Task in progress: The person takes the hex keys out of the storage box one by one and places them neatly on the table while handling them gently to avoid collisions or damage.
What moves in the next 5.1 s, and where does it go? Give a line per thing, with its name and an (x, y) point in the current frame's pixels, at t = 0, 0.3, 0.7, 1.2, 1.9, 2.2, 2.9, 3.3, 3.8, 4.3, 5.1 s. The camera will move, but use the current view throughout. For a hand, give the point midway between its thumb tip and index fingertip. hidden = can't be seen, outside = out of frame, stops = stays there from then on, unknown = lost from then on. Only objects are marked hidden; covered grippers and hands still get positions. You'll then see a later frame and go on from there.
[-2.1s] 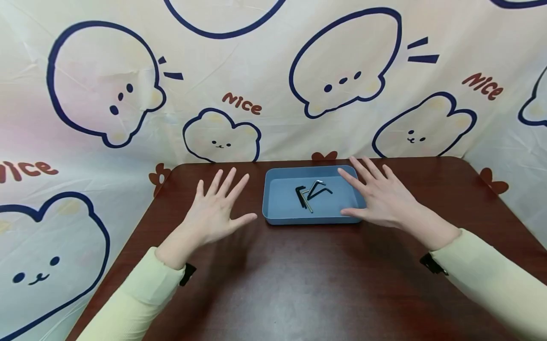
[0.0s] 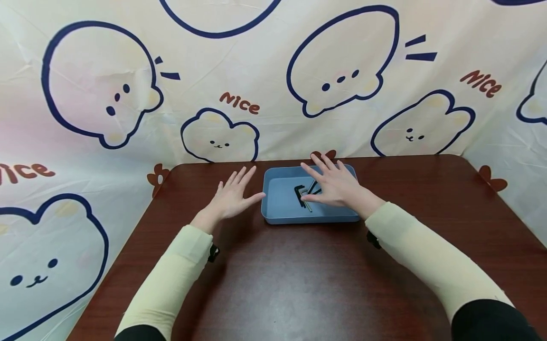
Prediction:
left hand: (254, 180) (261, 182) (262, 186) (262, 191) (262, 193) unknown
right hand: (297, 180) (295, 181) (295, 181) (293, 181) (290, 177) (294, 177) (295, 180) (293, 182) (295, 186) (297, 186) (296, 191)

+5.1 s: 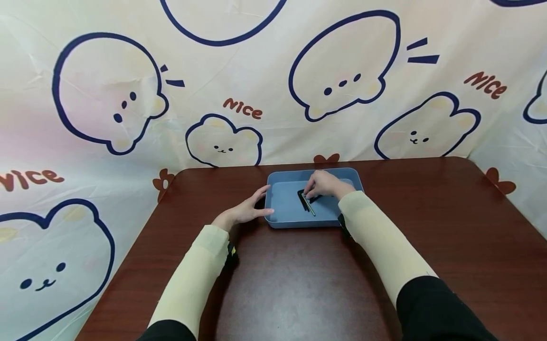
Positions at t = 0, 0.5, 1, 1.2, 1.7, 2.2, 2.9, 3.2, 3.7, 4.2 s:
gold hex key: (309, 205) (309, 205) (306, 206) (303, 206) (302, 206) (302, 201) (294, 197) (295, 197) (292, 205) (287, 220)
right hand: (300, 195) (299, 196) (299, 197) (298, 197) (301, 197) (298, 189) (290, 186) (290, 186) (288, 192) (283, 206)

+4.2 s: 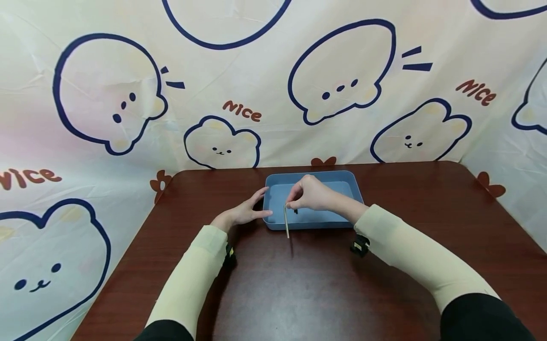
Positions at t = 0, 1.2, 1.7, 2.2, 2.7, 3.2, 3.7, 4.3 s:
gold hex key: (286, 221) (286, 252) (287, 255) (287, 260) (287, 262) (287, 263) (285, 262) (283, 262)
right hand: (282, 207) (280, 237) (280, 241) (279, 245) stops

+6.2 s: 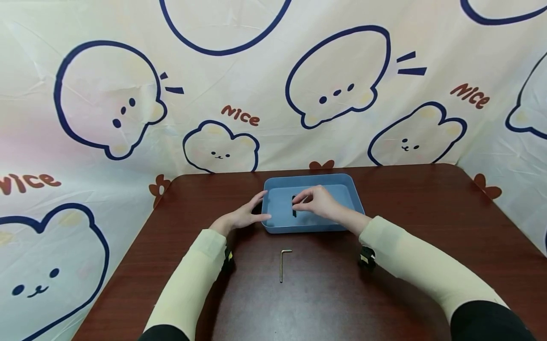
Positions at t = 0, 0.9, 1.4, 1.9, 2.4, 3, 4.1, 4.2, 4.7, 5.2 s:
right hand: (287, 206) (291, 190) (291, 195) (290, 200) (291, 201) (293, 203) (292, 201) (292, 202) (293, 201) (294, 197)

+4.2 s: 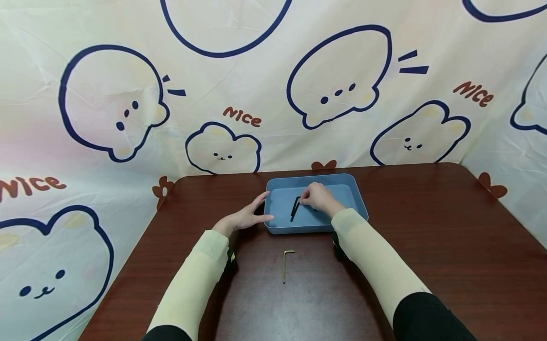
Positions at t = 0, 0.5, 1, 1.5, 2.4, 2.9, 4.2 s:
long black hex key: (296, 210) (296, 211) (299, 208) (299, 205) (303, 211) (307, 221) (302, 267)
right hand: (294, 202) (295, 202) (296, 198) (296, 196) (298, 200) (302, 211) (298, 253)

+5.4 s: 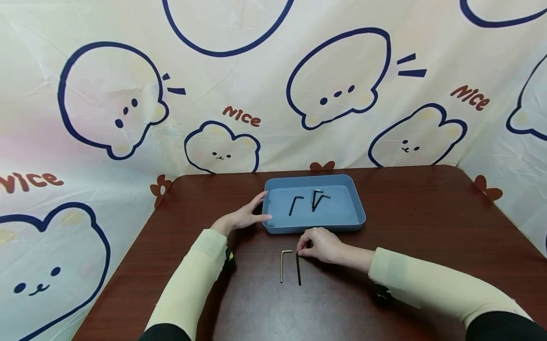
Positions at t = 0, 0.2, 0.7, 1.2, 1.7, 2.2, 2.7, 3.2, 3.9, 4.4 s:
right hand: (293, 254) (292, 254) (291, 249) (288, 236) (289, 210) (292, 188) (292, 187) (293, 193) (292, 200) (291, 203)

